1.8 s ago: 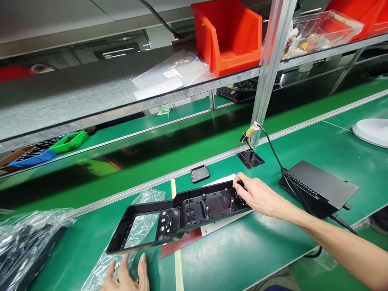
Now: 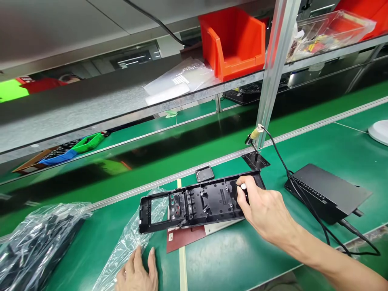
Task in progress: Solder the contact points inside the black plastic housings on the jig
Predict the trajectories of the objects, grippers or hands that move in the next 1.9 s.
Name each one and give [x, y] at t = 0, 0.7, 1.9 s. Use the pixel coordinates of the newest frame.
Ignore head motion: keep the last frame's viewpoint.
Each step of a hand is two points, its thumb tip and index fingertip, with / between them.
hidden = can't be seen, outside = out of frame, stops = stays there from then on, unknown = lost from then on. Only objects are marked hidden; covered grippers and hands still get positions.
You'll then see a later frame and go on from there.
long black plastic housing: [199, 204] [208, 194] [203, 209]

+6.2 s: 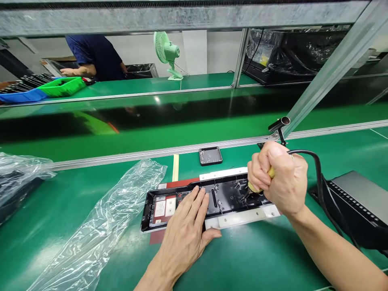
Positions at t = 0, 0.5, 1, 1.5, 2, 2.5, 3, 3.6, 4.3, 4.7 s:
left hand: [220, 230]/[210, 197] [218, 232]/[209, 198] [214, 226]/[210, 198] [213, 224]/[211, 197] stops

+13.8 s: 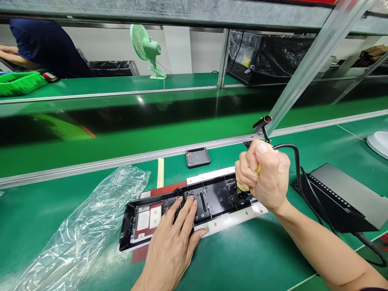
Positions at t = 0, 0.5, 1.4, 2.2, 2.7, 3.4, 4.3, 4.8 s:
yellow-handled soldering iron: [252, 175] [251, 176] [251, 176] [252, 177] [253, 178] [262, 176] [333, 137] [308, 104]
right hand: [254, 140]/[264, 169] [254, 140]/[265, 168] [254, 140]/[264, 169] [253, 140]/[262, 168] [253, 143]/[262, 170] [255, 152]/[265, 176] [385, 104]/[352, 130] [338, 74]/[322, 92]

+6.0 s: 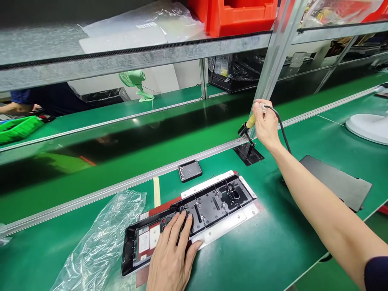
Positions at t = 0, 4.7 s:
left hand: [196, 239]/[194, 216] outside

